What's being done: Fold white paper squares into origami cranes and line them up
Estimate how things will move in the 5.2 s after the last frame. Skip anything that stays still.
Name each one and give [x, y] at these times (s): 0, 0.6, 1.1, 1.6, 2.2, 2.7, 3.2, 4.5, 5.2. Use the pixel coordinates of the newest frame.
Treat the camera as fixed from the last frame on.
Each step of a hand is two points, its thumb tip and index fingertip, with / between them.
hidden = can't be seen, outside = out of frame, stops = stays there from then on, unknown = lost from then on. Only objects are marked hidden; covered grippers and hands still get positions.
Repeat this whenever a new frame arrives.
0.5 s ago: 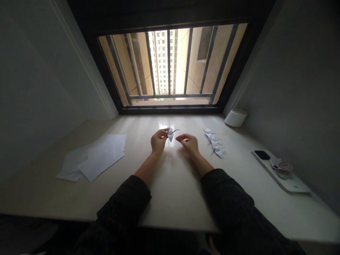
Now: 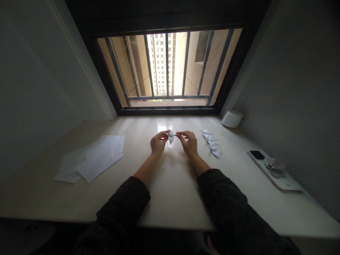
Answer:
white origami crane: [171, 137] [209, 140] [218, 161] stops
white paper square: [93, 166] [93, 166] [93, 166] [93, 166] [93, 166] [93, 166] [94, 159] [171, 138] [169, 132]
left hand: [169, 136]/[169, 131] [174, 139]/[172, 132] [175, 140]/[174, 135] [175, 141]/[174, 135] [159, 131]/[162, 131] [135, 141]/[133, 136] [99, 157]/[89, 153] [162, 139]/[162, 138] [160, 137]/[160, 134]
right hand: [177, 135]/[177, 134] [218, 141]/[216, 139] [227, 155]/[224, 153] [228, 153]/[227, 146] [169, 148]/[165, 145] [167, 151]/[164, 149] [166, 151]/[164, 148] [180, 136]/[181, 133] [181, 134]/[181, 135]

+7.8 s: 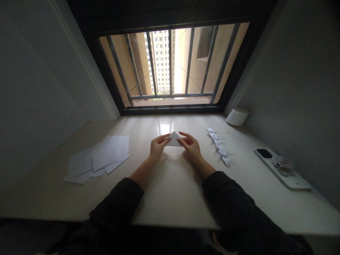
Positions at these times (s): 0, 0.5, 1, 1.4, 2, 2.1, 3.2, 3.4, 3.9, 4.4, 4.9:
left hand: [171, 139]/[170, 134] [171, 139]/[170, 134] [172, 140]/[171, 135] [171, 140]/[171, 137] [170, 139]/[170, 138] [170, 138]/[169, 137] [172, 138]/[172, 138] [170, 137]/[170, 137] [169, 137]/[169, 138] [171, 137]/[170, 134] [176, 143]/[177, 144]
right hand: [180, 139]/[179, 134] [178, 140]/[178, 134] [179, 141]/[178, 135] [177, 142]/[175, 137] [179, 139]/[187, 129] [178, 139]/[185, 131] [175, 141]/[175, 142] [176, 141]/[175, 143] [177, 142]/[178, 145] [177, 142]/[180, 147] [180, 139]/[181, 144]

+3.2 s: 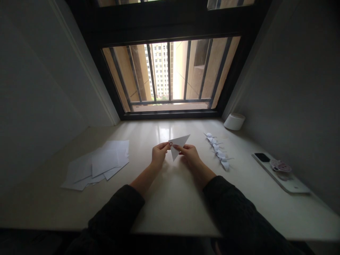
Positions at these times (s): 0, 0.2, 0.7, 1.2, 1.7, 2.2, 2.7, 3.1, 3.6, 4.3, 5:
white paper square: [177, 145] [175, 144] [175, 144] [175, 144] [175, 142] [176, 143] [176, 144] [173, 145] [175, 138] stops
left hand: [172, 143]/[171, 143] [170, 142]/[169, 142] [169, 142]/[169, 142] [171, 142]/[169, 139] [176, 148]/[177, 149] [176, 149]/[177, 150] [175, 148]/[175, 151] [171, 148]/[168, 150] [172, 146]/[170, 143] [166, 140]/[165, 141] [163, 139]/[162, 142]
right hand: [175, 146]/[175, 147] [175, 146]/[175, 148] [176, 147]/[177, 150] [177, 147]/[180, 152] [180, 144]/[180, 149] [188, 138]/[188, 143] [193, 137]/[189, 141] [179, 147]/[180, 142] [180, 145]/[179, 149] [174, 149]/[175, 153] [179, 145]/[180, 149]

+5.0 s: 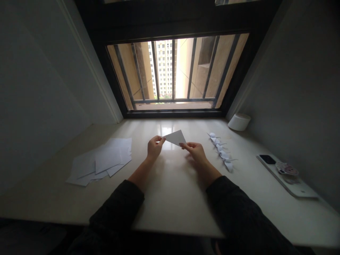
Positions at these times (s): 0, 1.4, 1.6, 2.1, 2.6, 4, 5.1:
white paper square: [176, 138] [179, 136] [175, 141] [174, 142] [177, 146] [174, 140] [176, 136]
left hand: [165, 138]/[165, 141] [158, 134]/[160, 135] [169, 140]/[169, 135] [172, 142]/[171, 141] [172, 145]/[174, 147] [166, 138]/[166, 137] [165, 137]/[164, 137]
right hand: [182, 144]/[182, 148] [187, 141]/[186, 144] [182, 143]/[182, 146] [181, 144]/[181, 144] [182, 146]/[179, 142] [187, 142]/[186, 139] [187, 140]/[187, 141]

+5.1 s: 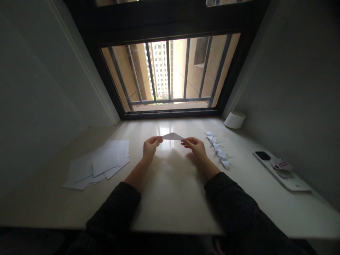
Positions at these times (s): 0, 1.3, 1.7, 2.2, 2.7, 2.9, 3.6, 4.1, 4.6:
white paper square: [173, 137] [170, 141] [172, 145] [173, 145] [171, 150] [173, 146] [177, 146] [174, 145] [172, 144]
left hand: [162, 138]/[161, 138] [167, 140]/[165, 135] [170, 142]/[169, 138] [171, 143]/[170, 138] [171, 145]/[170, 143] [170, 143]/[169, 142] [173, 143]/[173, 144] [169, 141]/[168, 147] [167, 140]/[166, 146]
right hand: [184, 140]/[184, 140] [180, 143]/[184, 145] [178, 145]/[177, 137] [177, 146]/[176, 139] [177, 147]/[174, 142] [177, 146]/[184, 132] [176, 144]/[175, 145] [174, 146]/[174, 147] [173, 147]/[176, 150]

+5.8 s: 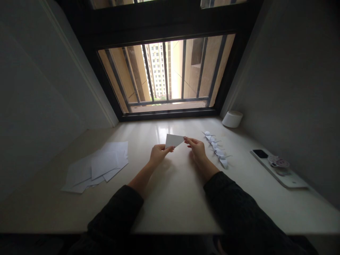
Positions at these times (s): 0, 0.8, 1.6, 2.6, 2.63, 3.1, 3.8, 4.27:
left hand: [173, 148]/[173, 150] [170, 147]/[170, 150] [169, 144]/[162, 135] [158, 137]/[157, 137] [157, 137]/[157, 138] [156, 137]/[156, 140] [148, 135]/[150, 136] [165, 142]/[163, 135]
right hand: [185, 137]/[184, 140] [194, 134]/[191, 138] [178, 144]/[177, 147] [172, 149]/[173, 154] [172, 149]/[173, 154] [176, 144]/[176, 149] [178, 143]/[177, 147] [175, 145]/[175, 146]

